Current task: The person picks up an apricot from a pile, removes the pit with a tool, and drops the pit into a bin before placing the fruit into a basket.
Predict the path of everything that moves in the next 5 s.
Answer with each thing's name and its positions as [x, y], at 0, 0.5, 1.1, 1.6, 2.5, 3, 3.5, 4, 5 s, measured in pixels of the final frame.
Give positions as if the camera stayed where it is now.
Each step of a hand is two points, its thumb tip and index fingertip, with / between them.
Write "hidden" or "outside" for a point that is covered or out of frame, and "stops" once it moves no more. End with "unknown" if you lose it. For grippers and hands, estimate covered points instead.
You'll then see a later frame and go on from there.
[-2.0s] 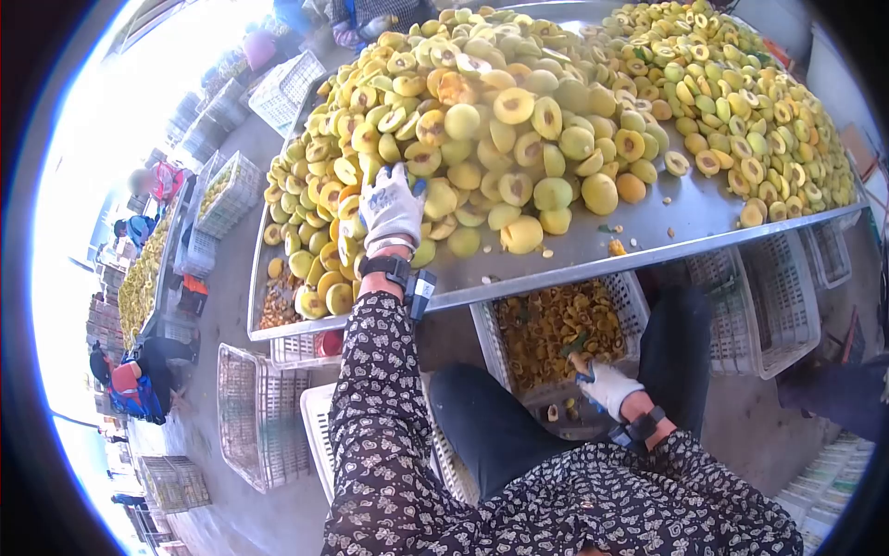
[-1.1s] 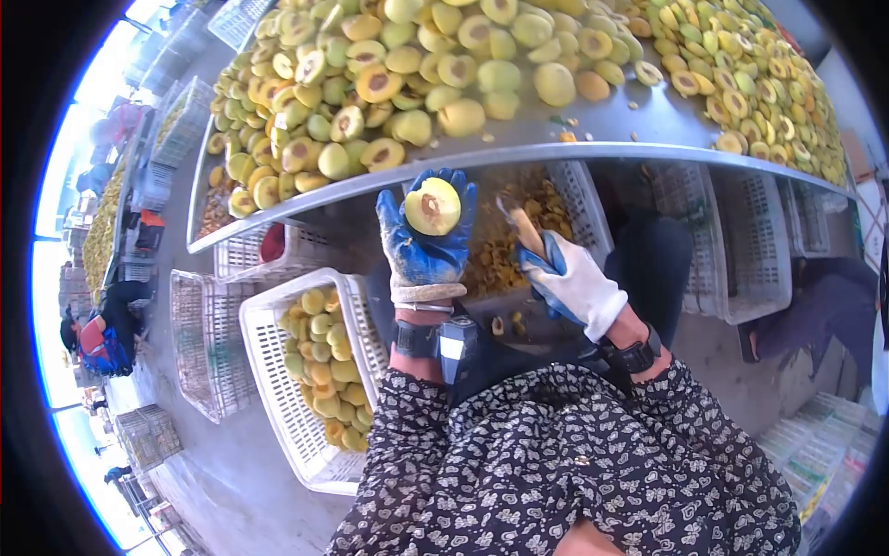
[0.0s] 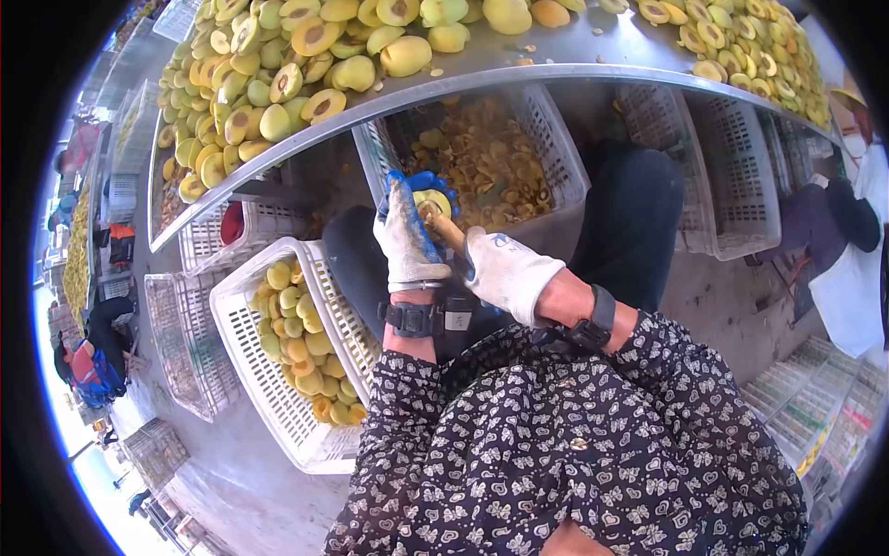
wooden-handled pitting tool: [446, 228] [445, 235] [447, 248] [469, 269] [493, 191] [513, 217] [512, 209] [449, 182] [450, 245]
pale yellow apricot half: [431, 207] [431, 216] [438, 225] [462, 249] [398, 214] hidden hidden hidden hidden
yellow-green apricot half: [275, 122] [275, 122] [275, 122] [275, 122] [275, 122] [275, 122] [260, 123] [385, 189] [433, 220]
left hand: [393, 178]/[426, 181] [395, 190]/[423, 191] [411, 195]/[428, 200] [463, 212]/[468, 226] [357, 183]/[389, 179] [255, 157]/[233, 154] [259, 118]/[247, 110] [325, 179]/[370, 151] [407, 184]/[430, 189]
right hand: [471, 268]/[473, 258] [466, 276]/[469, 268] [458, 278]/[466, 278] [477, 289]/[477, 305] [493, 222]/[499, 220] [523, 236]/[531, 224] [517, 233]/[528, 229] [462, 230]/[473, 213] [468, 280]/[474, 272]

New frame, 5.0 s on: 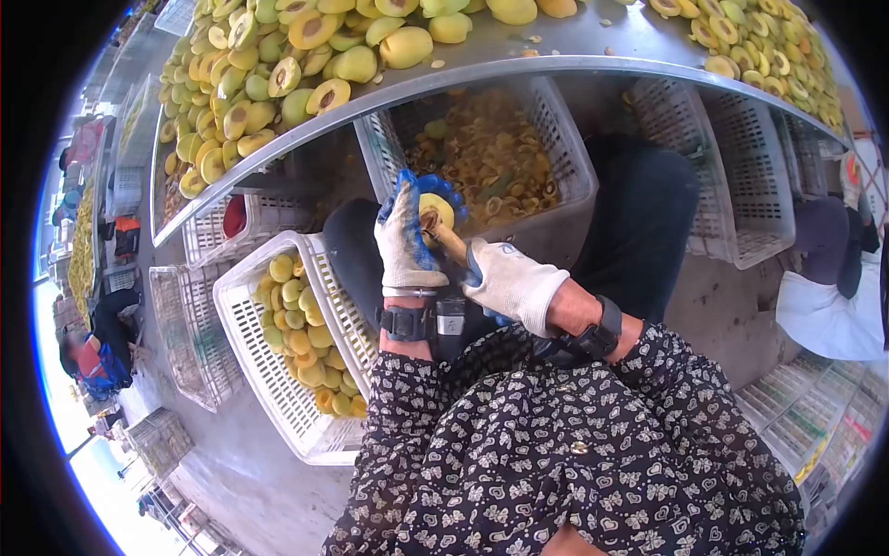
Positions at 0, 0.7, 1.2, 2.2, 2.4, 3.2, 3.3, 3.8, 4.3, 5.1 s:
wooden-handled pitting tool: [450, 242] [457, 259] [452, 251] [472, 244] [472, 242] [460, 241] [463, 234] [498, 174] [507, 192] [501, 177]
yellow-green apricot half: [433, 215] [446, 239] [440, 234] [460, 225] [459, 222] [453, 221] [452, 212] [308, 254] hidden hidden
yellow apricot half: [328, 97] [328, 97] [328, 97] [328, 97] [328, 97] [328, 97] [328, 97] [328, 97] [329, 98] [352, 170]
left hand: [407, 179]/[431, 183] [437, 201]/[440, 208] [433, 193]/[443, 202] [459, 188]/[465, 203] [452, 187]/[456, 197] [438, 184]/[453, 193] [433, 174]/[450, 183] [297, 229]/[297, 219] [321, 90]/[294, 88] [312, 154]/[345, 131]
right hand: [468, 278]/[475, 269] [462, 277]/[470, 290] [470, 280]/[468, 285] [487, 259]/[491, 268] [486, 257]/[492, 263] [474, 253]/[485, 269] [480, 246]/[487, 262] [503, 209]/[515, 195] [519, 219]/[527, 214] [498, 215]/[508, 211]

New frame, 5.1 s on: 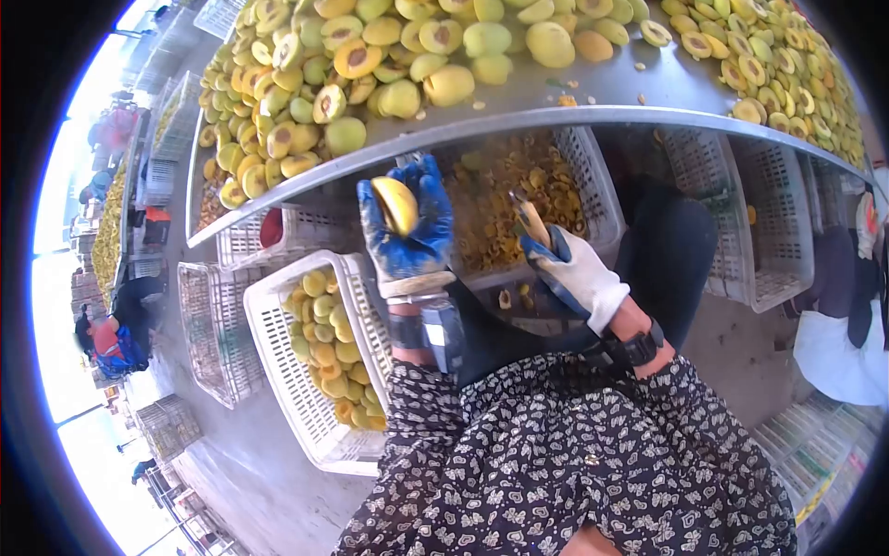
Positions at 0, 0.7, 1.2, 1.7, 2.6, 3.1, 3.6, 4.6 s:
wooden-handled pitting tool: [533, 222] [479, 263] [485, 282] [486, 293] [488, 264] [546, 253] [549, 249] [493, 258]
yellow apricot half: [394, 206] [459, 240] [471, 257] [473, 264] [477, 235] hidden hidden hidden
pale yellow apricot half: [329, 104] [329, 104] [329, 104] [329, 104] [329, 104] [329, 104] [335, 99] [466, 239]
left hand: [359, 190]/[391, 170] [415, 220]/[445, 203] [437, 225]/[463, 230] [444, 230]/[466, 237] [446, 201]/[467, 207] [294, 304]/[287, 304] [349, 94]/[325, 85] [414, 216]/[457, 198]
right hand: [529, 259]/[538, 254] [489, 303]/[509, 287] [492, 323]/[501, 316] [483, 318]/[488, 325] [512, 282]/[499, 305] [558, 274]/[564, 264] [552, 270]/[560, 264] [508, 302]/[521, 268]

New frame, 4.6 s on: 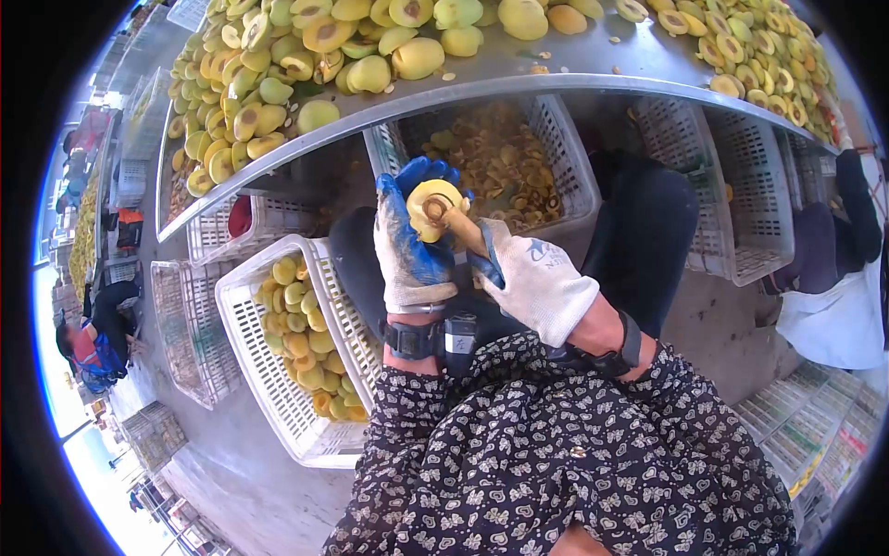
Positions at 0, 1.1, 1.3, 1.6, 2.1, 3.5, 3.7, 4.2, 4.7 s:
wooden-handled pitting tool: [464, 228] [466, 268] [466, 270] [469, 271] [468, 235] [507, 192] [470, 188] [444, 214] [467, 254]
pale yellow apricot half: [435, 208] [450, 238] [456, 245] [459, 250] [455, 202] hidden hidden hidden hidden
green-skinned apricot half: [318, 117] [318, 117] [318, 117] [318, 117] [318, 117] [324, 156] [385, 181] [422, 200] [450, 233]
left hand: [380, 185]/[424, 166] [426, 193]/[448, 200] [431, 197]/[453, 207] [460, 197]/[476, 215] [422, 157]/[447, 163] [295, 145]/[320, 115] [327, 163]/[373, 135] [365, 170]/[412, 159] [439, 179]/[456, 195]
right hand: [482, 273]/[494, 238] [462, 293]/[471, 303] [465, 304]/[477, 308] [487, 291]/[487, 301] [497, 253]/[481, 281] [511, 230]/[520, 218] [484, 238]/[492, 219] [474, 252]/[475, 236] [474, 290]/[485, 295]

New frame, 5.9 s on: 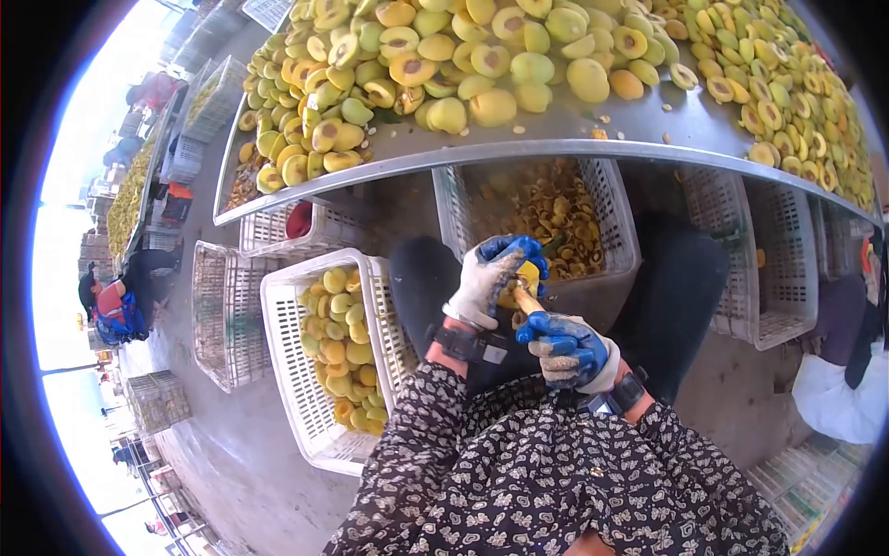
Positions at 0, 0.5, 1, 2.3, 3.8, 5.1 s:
wooden-handled pitting tool: [526, 300] [537, 271] [556, 241] [581, 185] [523, 304] [513, 299]
green-skinned apricot half: [518, 285] [531, 248] [411, 256] hidden hidden hidden
orange-yellow apricot half: hidden hidden hidden [512, 216] [509, 281] [504, 275]
left hand: [528, 248]/[535, 252] [519, 221]/[525, 220] [397, 243]/[394, 229] [516, 204]/[508, 186] [502, 227]/[517, 251] [494, 237]/[503, 244]
right hand: [545, 321]/[526, 338] [555, 297]/[535, 294] [554, 269]/[550, 277] [567, 209]/[571, 230] [530, 337]/[538, 334] [509, 324]/[514, 336]

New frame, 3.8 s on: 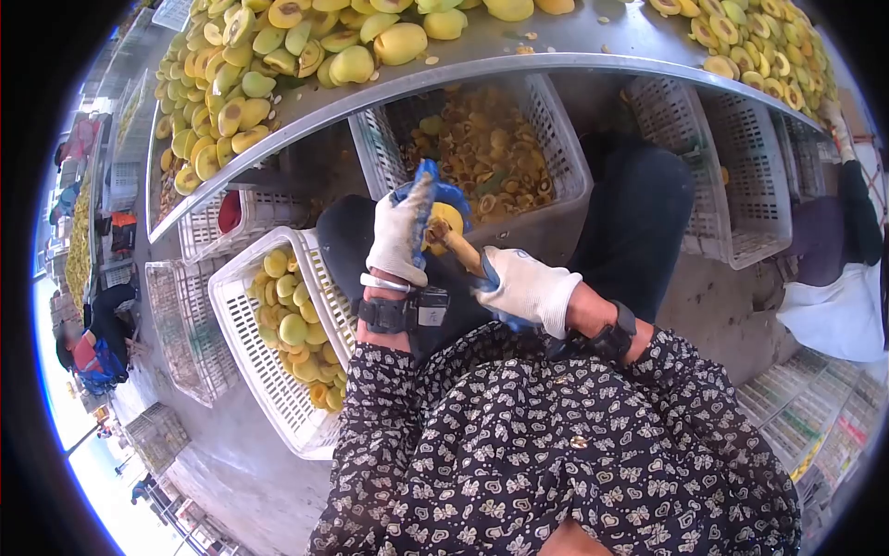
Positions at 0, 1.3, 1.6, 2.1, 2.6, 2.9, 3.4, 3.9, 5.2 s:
wooden-handled pitting tool: [461, 249] [447, 245] [451, 245] [452, 250] [447, 231] [456, 206] [463, 202] [465, 195] [507, 192]
orange-yellow apricot half: [442, 227] [435, 220] [438, 218] [439, 222] [439, 206] [444, 184] [449, 182] [455, 181] hidden
left hand: [423, 168]/[446, 192] [417, 180]/[430, 186] [424, 178]/[434, 184] [420, 179]/[441, 193] [414, 161]/[443, 179] [419, 141]/[440, 154] [423, 140]/[455, 151] [438, 148]/[450, 158] [363, 62]/[356, 52]
right hand: [475, 285]/[485, 280] [446, 275]/[456, 288] [455, 268]/[456, 278] [458, 274]/[462, 286] [465, 247]/[461, 268] [476, 224]/[467, 245] [484, 221]/[476, 243] [480, 209]/[477, 229] [512, 214]/[520, 207]

